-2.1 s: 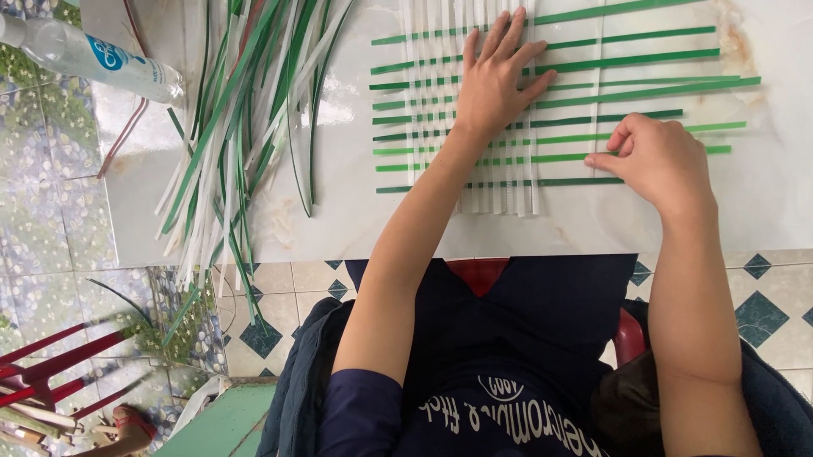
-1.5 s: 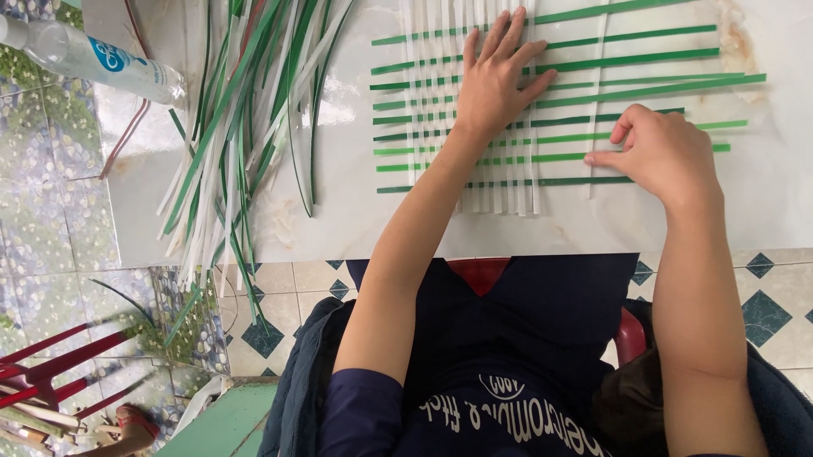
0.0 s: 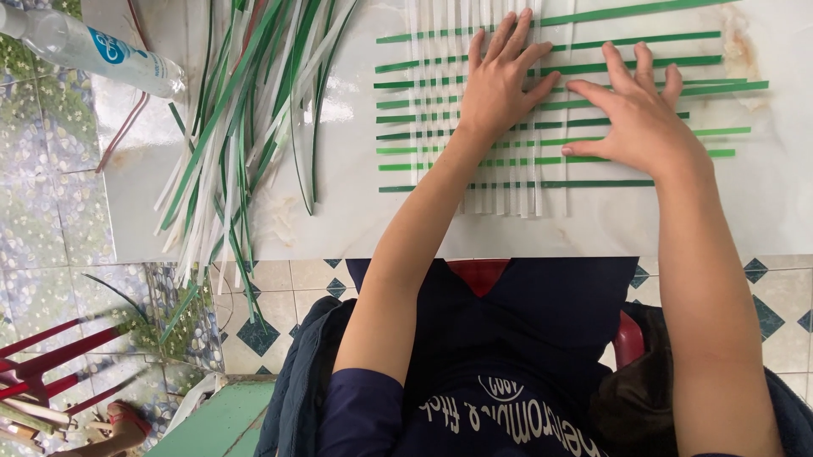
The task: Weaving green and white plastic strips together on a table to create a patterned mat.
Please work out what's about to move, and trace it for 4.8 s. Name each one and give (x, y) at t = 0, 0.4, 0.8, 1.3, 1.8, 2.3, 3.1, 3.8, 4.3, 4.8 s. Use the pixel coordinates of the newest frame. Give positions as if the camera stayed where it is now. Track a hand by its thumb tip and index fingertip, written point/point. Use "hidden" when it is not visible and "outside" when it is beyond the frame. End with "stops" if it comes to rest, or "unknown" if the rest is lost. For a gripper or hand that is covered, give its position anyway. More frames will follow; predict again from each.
white plastic strip: (567, 94) (553, 95) (544, 97) (542, 98) (540, 99) (536, 85) stops
left hand: (558, 74)/(548, 50) (554, 69)/(551, 37) (549, 64)/(549, 42) (548, 62)/(549, 44) (545, 61)/(548, 45) (546, 62)/(549, 44) (540, 54)/(540, 15) (298, 126)/(292, 111) (274, 125)/(273, 115) (249, 124)/(251, 119)
right hand: (565, 151)/(568, 87) (551, 148)/(556, 87) (543, 148)/(551, 89) (539, 150)/(551, 87) (540, 150)/(550, 86) (539, 138)/(559, 87) (566, 149)/(563, 133) (556, 147)/(557, 151) (562, 142)/(559, 151) (565, 141)/(559, 152)

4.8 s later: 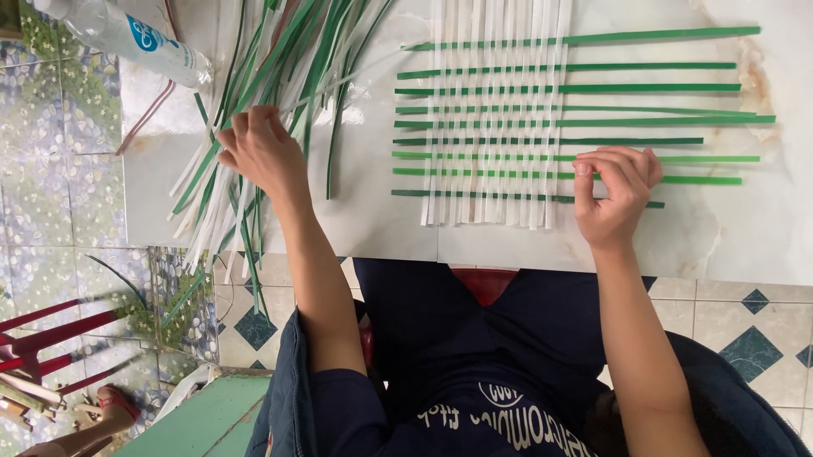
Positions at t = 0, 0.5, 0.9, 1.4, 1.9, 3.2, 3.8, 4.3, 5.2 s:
white plastic strip: hidden hidden hidden hidden hidden hidden (273, 87) (344, 83) (616, 93)
left hand: (272, 121)/(275, 117) (277, 136)/(277, 130) (306, 127)/(301, 115) (287, 117)/(288, 113) (270, 115)/(274, 102) (281, 106)/(281, 106) (278, 111)/(277, 110) (350, 123)/(353, 109) (571, 166)/(569, 153)
right hand: (580, 160)/(574, 170) (583, 159)/(574, 169) (583, 158)/(575, 168) (585, 158)/(576, 168) (587, 157)/(576, 167) (591, 155)/(579, 166) (591, 154)/(579, 167) (593, 153)/(580, 166) (560, 197)/(561, 208)

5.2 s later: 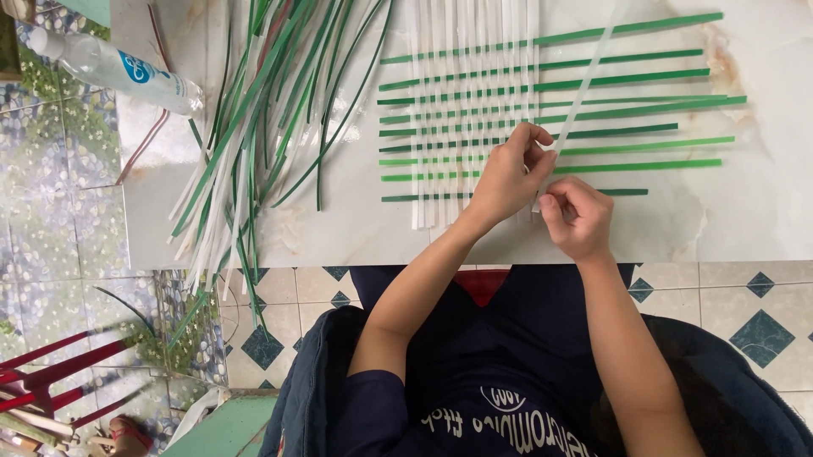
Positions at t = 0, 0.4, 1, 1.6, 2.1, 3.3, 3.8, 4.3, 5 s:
white plastic strip: (584, 86) (551, 89) (543, 90) (551, 97) (534, 101) stops
white plastic strip: hidden hidden hidden hidden hidden hidden hidden (224, 141) (242, 151)
left hand: (550, 160)/(548, 147) (536, 154)/(538, 139) (538, 155)/(534, 133) (548, 170)/(547, 145) (407, 165)/(403, 144) (235, 158)/(232, 149) (232, 151)/(229, 145) (240, 146)/(239, 138) (255, 151)/(249, 142)
right hand: (542, 190)/(545, 202) (538, 200)/(553, 186) (559, 192)/(550, 195) (591, 174)/(566, 192) (569, 180)/(551, 201) (563, 177)/(552, 201) stops

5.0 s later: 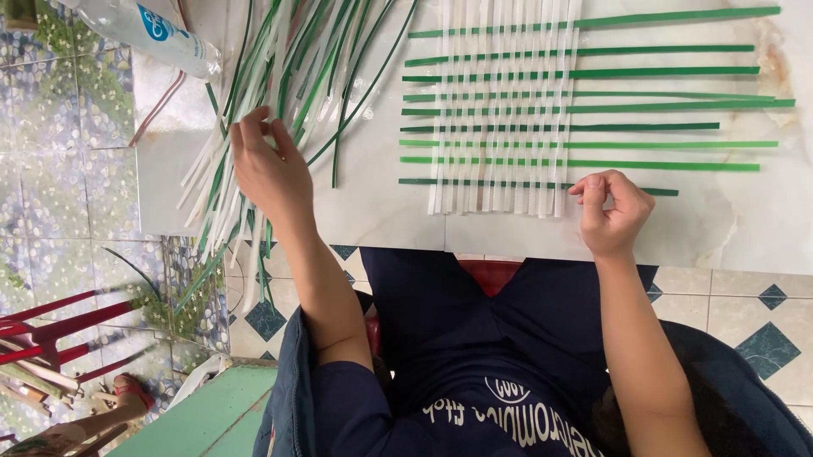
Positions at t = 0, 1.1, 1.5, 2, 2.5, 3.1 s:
white plastic strip: (263, 122) (591, 117) (593, 111) (606, 113) (584, 112) (576, 110)
left hand: (276, 122)/(271, 113) (598, 80)/(591, 48) (599, 82)/(594, 60) (567, 81)/(565, 71) (559, 134)/(565, 111) (572, 161)/(569, 111)
right hand: (595, 171)/(581, 197) (581, 187)/(576, 202) (589, 184)/(580, 185) (595, 165)/(590, 175) (579, 172)/(580, 182) (577, 176)/(580, 174)

